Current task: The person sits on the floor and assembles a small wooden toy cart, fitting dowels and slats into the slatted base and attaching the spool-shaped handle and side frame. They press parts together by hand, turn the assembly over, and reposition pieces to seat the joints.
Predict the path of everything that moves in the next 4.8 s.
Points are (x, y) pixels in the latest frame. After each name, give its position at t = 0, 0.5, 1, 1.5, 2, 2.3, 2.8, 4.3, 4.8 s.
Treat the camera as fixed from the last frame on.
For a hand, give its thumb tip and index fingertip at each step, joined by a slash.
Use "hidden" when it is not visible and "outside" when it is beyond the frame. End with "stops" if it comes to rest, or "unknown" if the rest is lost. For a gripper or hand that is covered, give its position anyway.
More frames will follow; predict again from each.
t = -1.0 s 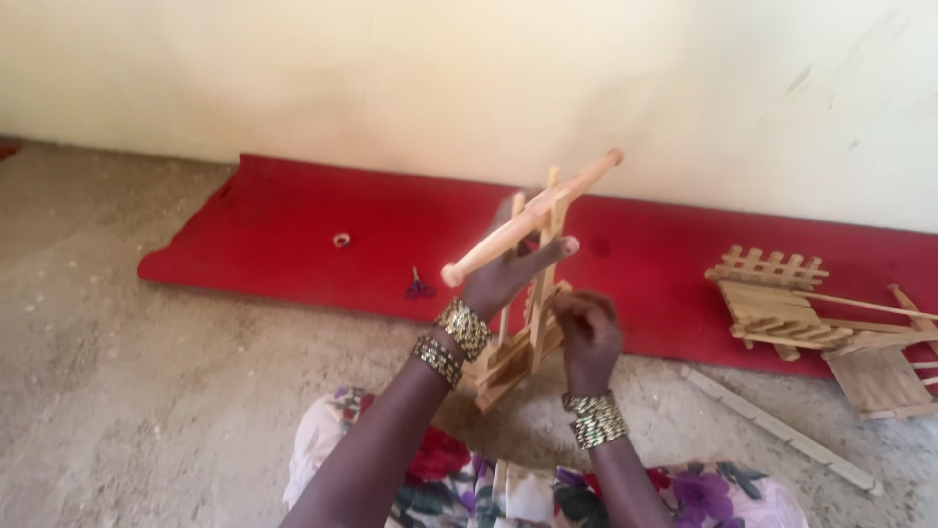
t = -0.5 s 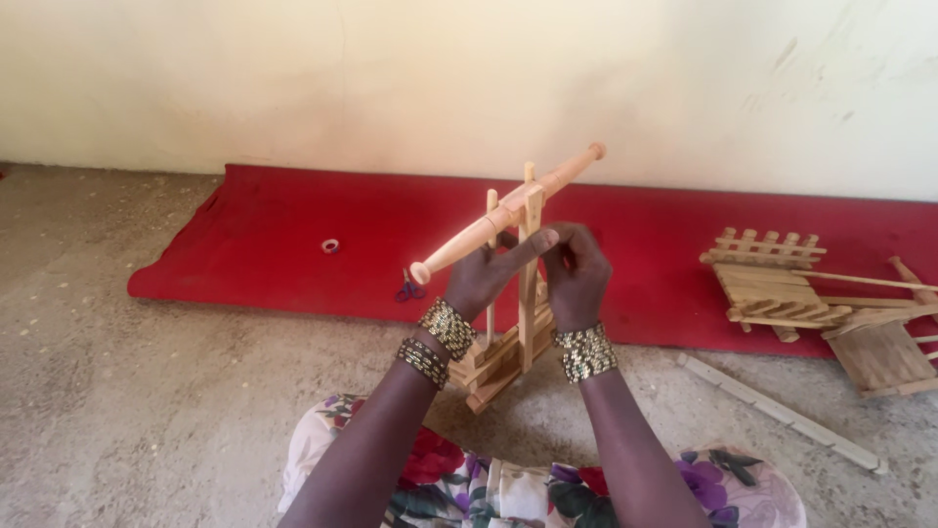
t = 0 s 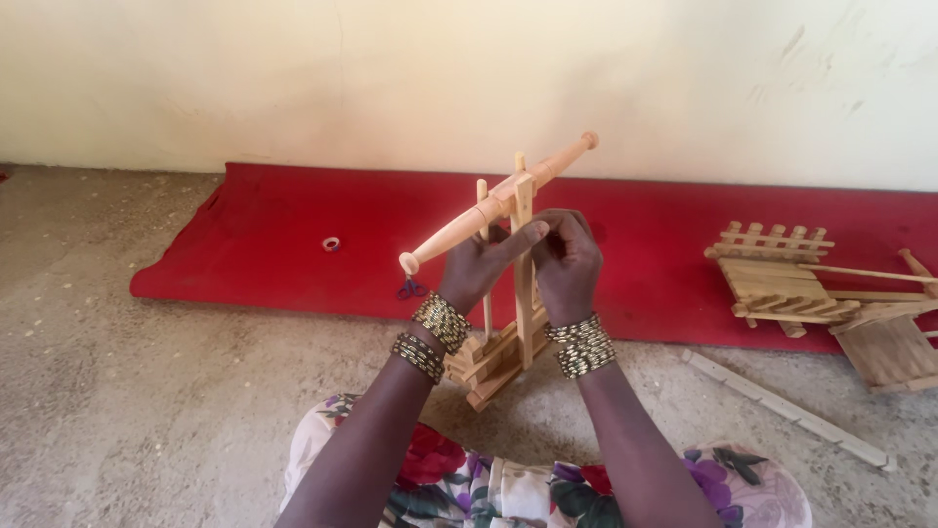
wooden toy cart with spool-shaped handle: (511, 305) (515, 306) (514, 304) (510, 304) (511, 306) (511, 306) (512, 304) (493, 339) (491, 350)
left hand: (540, 232)/(526, 238) (547, 239)/(530, 243) (551, 237)/(537, 210) (544, 233)/(535, 211) (553, 237)/(541, 205) (554, 240)/(543, 223) (551, 225)/(528, 182) (612, 355)/(628, 322) (618, 382)/(599, 345)
right hand: (535, 231)/(537, 226) (536, 235)/(540, 228) (540, 274)/(544, 276) (540, 267)/(546, 265) (546, 273)/(550, 269) (550, 222)/(552, 214) (544, 295)/(544, 300) (660, 345)/(652, 329) (672, 331)/(666, 340)

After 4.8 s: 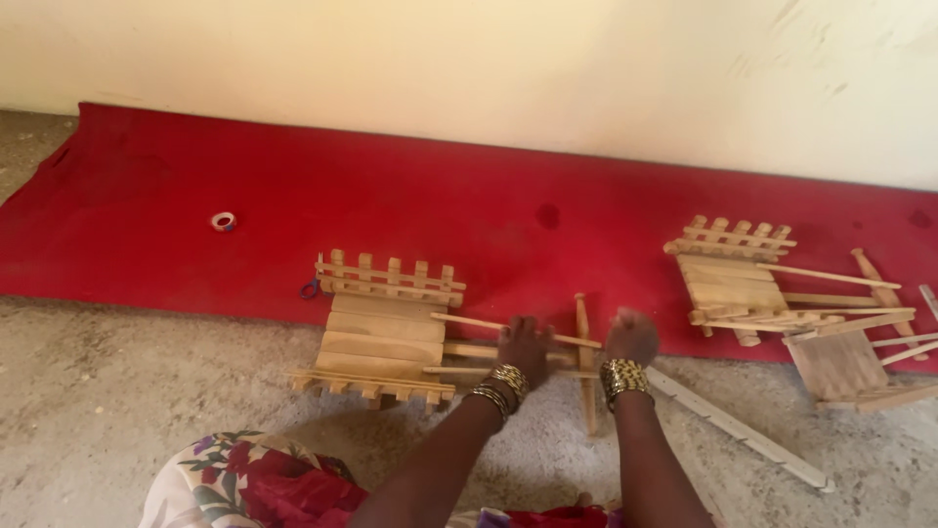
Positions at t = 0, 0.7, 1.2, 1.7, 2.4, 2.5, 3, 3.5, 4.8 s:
left hand: (562, 366)/(545, 326) (502, 380)/(495, 339) (507, 409)/(513, 378) (498, 387)/(510, 348) (490, 392)/(488, 350) (490, 392)/(488, 350) (493, 402)/(494, 366) (432, 358)/(428, 357) (448, 365)/(464, 347)
right hand: (620, 314)/(613, 322) (554, 331)/(566, 335) (480, 324)/(479, 325) (557, 331)/(568, 336) (567, 338)/(567, 341) (586, 341)/(591, 343) (501, 356)/(504, 369) (450, 362)/(449, 360) (480, 351)/(480, 352)

